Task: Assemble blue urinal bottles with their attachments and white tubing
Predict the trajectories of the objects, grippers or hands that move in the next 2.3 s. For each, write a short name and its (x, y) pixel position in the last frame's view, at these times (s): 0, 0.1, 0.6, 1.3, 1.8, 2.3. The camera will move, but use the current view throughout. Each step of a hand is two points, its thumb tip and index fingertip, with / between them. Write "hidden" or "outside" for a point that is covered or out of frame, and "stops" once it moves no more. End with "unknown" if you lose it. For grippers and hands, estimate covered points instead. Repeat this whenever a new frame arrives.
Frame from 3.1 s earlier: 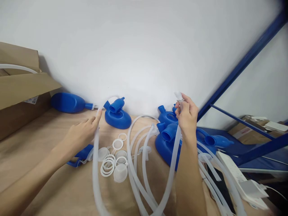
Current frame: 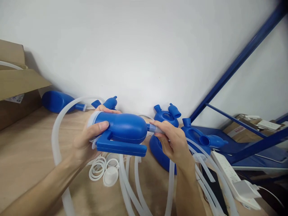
white flexible tube: (57, 156) (58, 156) (54, 163) (44, 159) (39, 165) (36, 169)
left hand: (108, 120)/(114, 115) (109, 117)/(115, 117) (125, 162)/(118, 132) (103, 134)/(105, 114) (107, 137)/(107, 117) (115, 151)/(111, 127)
right hand: (155, 132)/(147, 123) (154, 133)/(146, 124) (158, 133)/(149, 125) (152, 134)/(155, 125) (152, 129)/(154, 123) (150, 130)/(149, 123)

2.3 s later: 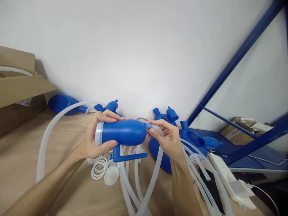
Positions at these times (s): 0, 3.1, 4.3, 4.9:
blue handled receiver cup with clear cap: (122, 133) (53, 121) stops
white flexible tube: (40, 168) (92, 122) stops
blue urinal bottle: (100, 109) (100, 109) (100, 109) (108, 121)
white plastic ring: hidden (179, 189) (131, 125) (95, 110)
left hand: (118, 145)/(115, 124) (61, 122)/(40, 118) (131, 129)/(132, 117) (100, 111)/(98, 107)
right hand: (147, 128)/(147, 123) (186, 188)/(179, 176) (135, 128)/(135, 124) (110, 113)/(115, 103)

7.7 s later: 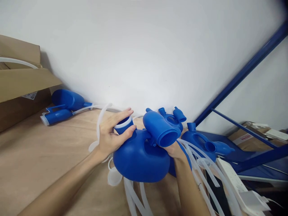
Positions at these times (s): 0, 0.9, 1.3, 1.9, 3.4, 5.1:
blue urinal bottle: (141, 158) (139, 152) (151, 145) (147, 148) (152, 157) (147, 152)
blue handled receiver cup: (160, 128) (146, 132) (153, 124) (150, 121) (149, 129) (140, 120)
white plastic ring: (123, 124) (122, 121) (130, 111) hidden hidden hidden
white plastic ring: (113, 144) (113, 144) (113, 144) (114, 143) (137, 128) (129, 120)
left hand: (134, 124)/(135, 113) (127, 119)/(132, 112) (121, 114)/(125, 115) (114, 144)/(118, 141) (136, 124)/(138, 122) (134, 126)/(129, 112)
right hand: (156, 141)/(152, 120) (147, 139)/(163, 111) (154, 132)/(168, 109) (148, 130)/(159, 115) (145, 134)/(153, 120) (150, 134)/(151, 119)

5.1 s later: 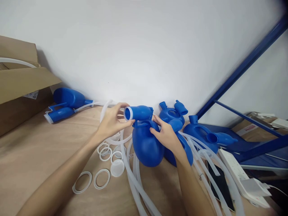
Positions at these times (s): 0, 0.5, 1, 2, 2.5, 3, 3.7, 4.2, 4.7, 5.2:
blue urinal bottle: (148, 144) (164, 140) (197, 156) (200, 155) (203, 159) (193, 156) (148, 137) (150, 140) (148, 141) (148, 141)
blue handled receiver cup: (140, 113) (114, 119) (94, 123) stops
white plastic ring: hidden hidden (173, 111) (174, 116) (177, 118) (161, 118) (131, 109) hidden hidden hidden
white plastic ring: (128, 113) (100, 119) (84, 122) stops
white tube with clip end: (125, 162) (125, 162) (125, 162) (125, 162) (128, 164) (131, 165) (116, 162) (116, 163) (113, 164) (112, 163)
right hand: (151, 128)/(151, 113) (168, 126)/(168, 109) (206, 144)/(208, 122) (211, 146)/(210, 127) (217, 150)/(220, 130) (197, 143)/(192, 125) (147, 126)/(145, 116) (146, 128)/(142, 117) (142, 128)/(143, 123) (141, 129)/(140, 123)

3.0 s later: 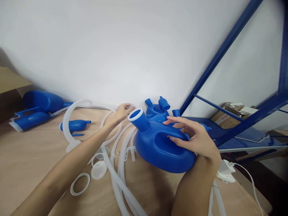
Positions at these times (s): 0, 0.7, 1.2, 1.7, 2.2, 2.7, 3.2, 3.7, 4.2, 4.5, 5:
blue urinal bottle: (164, 147) (122, 134) (126, 137) (128, 138) stops
white plastic ring: (136, 115) (109, 108) hidden hidden hidden hidden hidden hidden hidden hidden hidden
white tube with clip end: (109, 165) (92, 164) (93, 165) (92, 166) (91, 166) (91, 165) (88, 165) stops
left hand: (130, 102)/(129, 106) (109, 109)/(110, 104) (116, 116)/(116, 110) (116, 118)/(115, 112) (116, 117)/(117, 112) (116, 119)/(118, 112) (115, 118)/(118, 115) (118, 120)/(119, 114) (119, 119)/(119, 120) stops
right hand: (168, 135)/(164, 118) (126, 123)/(124, 114) (127, 126)/(123, 116) (124, 127)/(125, 122) (123, 127)/(123, 122) (124, 129)/(122, 122) (123, 129)/(122, 122) (123, 128)/(121, 122) (122, 130)/(117, 123) (120, 130)/(117, 123) (119, 130)/(118, 123)

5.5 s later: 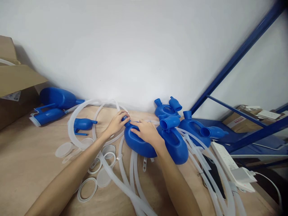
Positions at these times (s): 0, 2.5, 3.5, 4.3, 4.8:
white flexible tube: (71, 127) (71, 127) hidden (10, 120) (44, 118)
blue urinal bottle: (141, 140) (149, 137) stops
blue handled receiver cup: (83, 125) (132, 123) (198, 94) (172, 100) (170, 101)
white plastic ring: hidden hidden (197, 76) (163, 87) (160, 88)
left hand: (130, 117)/(130, 119) (121, 120)/(128, 116) unknown
right hand: (132, 129)/(130, 122) (126, 146)/(136, 104) (178, 111)/(207, 87) (161, 118)/(181, 91) (159, 119)/(180, 91)

